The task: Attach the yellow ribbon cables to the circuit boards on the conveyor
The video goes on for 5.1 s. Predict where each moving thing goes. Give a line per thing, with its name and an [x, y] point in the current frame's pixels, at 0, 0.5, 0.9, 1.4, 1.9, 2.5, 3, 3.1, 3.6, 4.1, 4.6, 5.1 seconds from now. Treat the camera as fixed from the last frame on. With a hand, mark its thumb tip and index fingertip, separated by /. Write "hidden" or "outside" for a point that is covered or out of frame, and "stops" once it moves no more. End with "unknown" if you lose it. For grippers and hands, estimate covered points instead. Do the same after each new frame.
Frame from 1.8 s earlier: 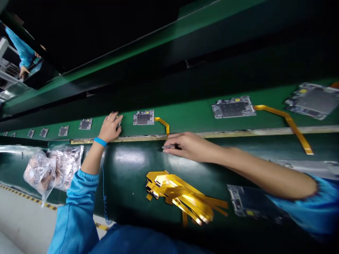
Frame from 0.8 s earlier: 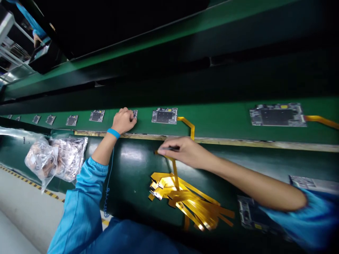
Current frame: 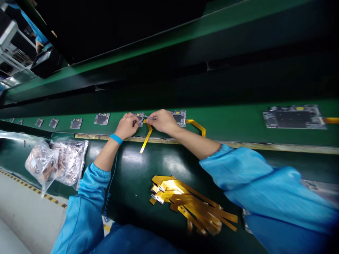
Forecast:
yellow ribbon cable: [149, 133] [154, 133] [159, 132] [164, 133] [174, 136] [184, 134] stops
yellow ribbon cable: hidden hidden hidden hidden hidden hidden hidden hidden [170, 159] [150, 133] [150, 131] [154, 130]
small metal pick tool: [150, 117] [154, 117] [156, 116] [160, 117] [165, 128] [174, 145] [169, 180] [170, 181] [166, 144] [151, 118] [151, 116] [154, 116]
left hand: [135, 123]/[138, 124] [137, 125]/[142, 123] [141, 128]/[145, 123] [151, 134]/[154, 123] [156, 134]/[158, 124] [160, 134]/[165, 123] [161, 128]/[166, 119] [152, 122]/[155, 115] [129, 121]/[130, 122] [131, 120]/[133, 122] [134, 122]/[137, 124] [139, 125]/[143, 123]
right hand: [146, 120]/[147, 123] [151, 120]/[152, 124] [152, 120]/[154, 124] [156, 120]/[158, 123] [161, 119]/[160, 119] [168, 146]/[168, 145] [165, 184]/[167, 187] [164, 184]/[165, 187] [152, 148]/[151, 147] [144, 121]/[147, 124] [147, 119]/[147, 122] [150, 119]/[151, 121]

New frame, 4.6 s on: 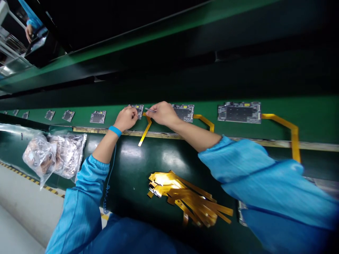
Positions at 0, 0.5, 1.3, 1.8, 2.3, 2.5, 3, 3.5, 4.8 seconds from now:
yellow ribbon cable: [149, 125] [155, 124] [160, 124] [168, 125] [175, 127] [177, 131] [243, 128] stops
small metal pick tool: [151, 110] [154, 110] [159, 108] hidden hidden hidden [167, 172] [169, 169] [151, 116]
left hand: [133, 116]/[136, 118] [139, 119]/[142, 117] [147, 126]/[150, 116] [152, 126]/[155, 116] [158, 126]/[161, 116] [160, 126]/[164, 117] [163, 124]/[170, 118] [124, 116]/[126, 118] [132, 128]/[137, 121]
right hand: [146, 113]/[147, 116] [149, 113]/[151, 115] [155, 113]/[156, 115] [159, 109]/[158, 113] [163, 111]/[165, 113] [165, 115]/[167, 115] [163, 177]/[165, 178] [159, 171]/[163, 176] [145, 119]/[147, 122]

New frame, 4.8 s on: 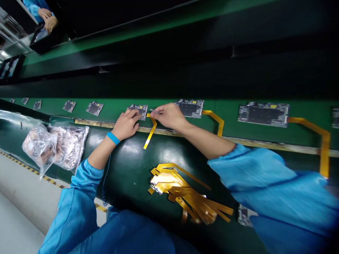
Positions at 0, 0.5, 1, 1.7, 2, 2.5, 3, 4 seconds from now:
yellow ribbon cable: [154, 126] [157, 126] [163, 126] [177, 129] [257, 135] stops
yellow ribbon cable: hidden hidden hidden hidden hidden hidden [165, 146] [137, 127]
small metal pick tool: [156, 111] [158, 110] [163, 120] [172, 136] [177, 145] [162, 163] [160, 131] [140, 112]
left hand: [135, 124]/[141, 116] [143, 127]/[145, 117] [149, 129]/[150, 117] [158, 130]/[158, 118] [157, 127]/[160, 118] [128, 116]/[131, 111] [116, 113]/[117, 115] [126, 115]/[125, 115]
right hand: [149, 115]/[151, 117] [152, 114]/[154, 118] [155, 111]/[157, 116] [163, 114]/[164, 115] [167, 145]/[166, 147] [160, 165]/[163, 169] [147, 134]/[153, 140] [135, 116]/[135, 117]

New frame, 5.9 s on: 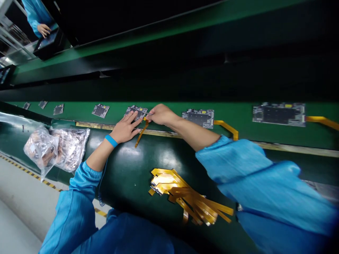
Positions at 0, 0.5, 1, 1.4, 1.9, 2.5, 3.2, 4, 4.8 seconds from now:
yellow ribbon cable: [145, 127] [155, 130] [162, 129] [271, 142] stops
yellow ribbon cable: hidden hidden hidden hidden hidden [154, 140] [135, 126] [137, 125] [147, 127]
small metal pick tool: hidden hidden hidden [169, 167] [164, 168] [155, 127] [139, 113] hidden hidden
left hand: [139, 130]/[142, 119] [142, 130]/[145, 119] [148, 131]/[151, 119] [154, 131]/[157, 119] [132, 115]/[133, 109] [122, 116]/[123, 117] [121, 119]/[127, 116] [128, 123]/[133, 116] [136, 128]/[140, 118]
right hand: [146, 118]/[146, 121] [151, 115]/[149, 116] [157, 119]/[156, 120] [163, 168]/[163, 169] [158, 168]/[162, 173] [144, 130]/[145, 131] [135, 116]/[135, 118] [140, 116]/[140, 119] [145, 113]/[143, 115]

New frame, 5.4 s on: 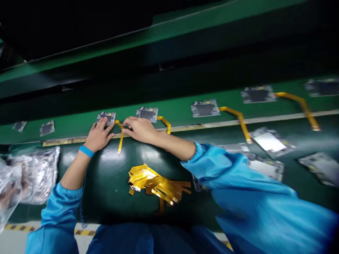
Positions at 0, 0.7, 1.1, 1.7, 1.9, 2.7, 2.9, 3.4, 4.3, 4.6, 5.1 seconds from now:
yellow ribbon cable: [122, 130] [135, 129] stops
yellow ribbon cable: hidden hidden hidden hidden hidden [150, 165] [148, 160] [139, 159] stops
circuit board with silver shield: [233, 150] [234, 154] [221, 153] [121, 153] [112, 151] [116, 150] stops
small metal pick tool: hidden hidden hidden [152, 158] [152, 178] [148, 152] [140, 144] [131, 144] stops
left hand: [112, 134]/[114, 123] [114, 133]/[115, 124] [125, 140]/[128, 132] [123, 148]/[121, 147] [115, 148]/[114, 143] [116, 149]/[118, 151] [122, 150]/[121, 150] [118, 152]/[119, 155] [119, 154]/[122, 155] [120, 158]/[123, 155] [123, 164]/[123, 155]
right hand: [125, 129]/[124, 127] [229, 162]/[226, 149] [221, 152]/[226, 149] [138, 164]/[144, 165] [149, 179]/[150, 183] [136, 156]/[145, 162] [130, 147]/[142, 152] [124, 147]/[134, 151] [128, 146]/[134, 150] stops

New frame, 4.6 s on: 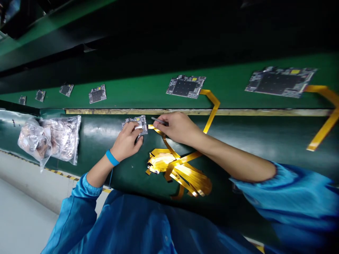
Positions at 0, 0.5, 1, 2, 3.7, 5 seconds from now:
yellow ribbon cable: [165, 140] [166, 140] [165, 140] [170, 145] [206, 79] [206, 79]
circuit board with silver shield: [135, 126] [135, 126] [135, 126] [135, 125] [170, 89] [170, 89]
small metal pick tool: [159, 121] [159, 122] [157, 122] [155, 125] hidden [179, 155]
left hand: [140, 136]/[142, 133] [142, 142]/[143, 133] [146, 145]/[147, 130] [147, 147]/[147, 130] [135, 134]/[133, 121] [151, 123]/[152, 117]
right hand: [152, 124]/[160, 129] [153, 124]/[158, 130] [153, 125]/[155, 130] [151, 126]/[151, 127] unknown

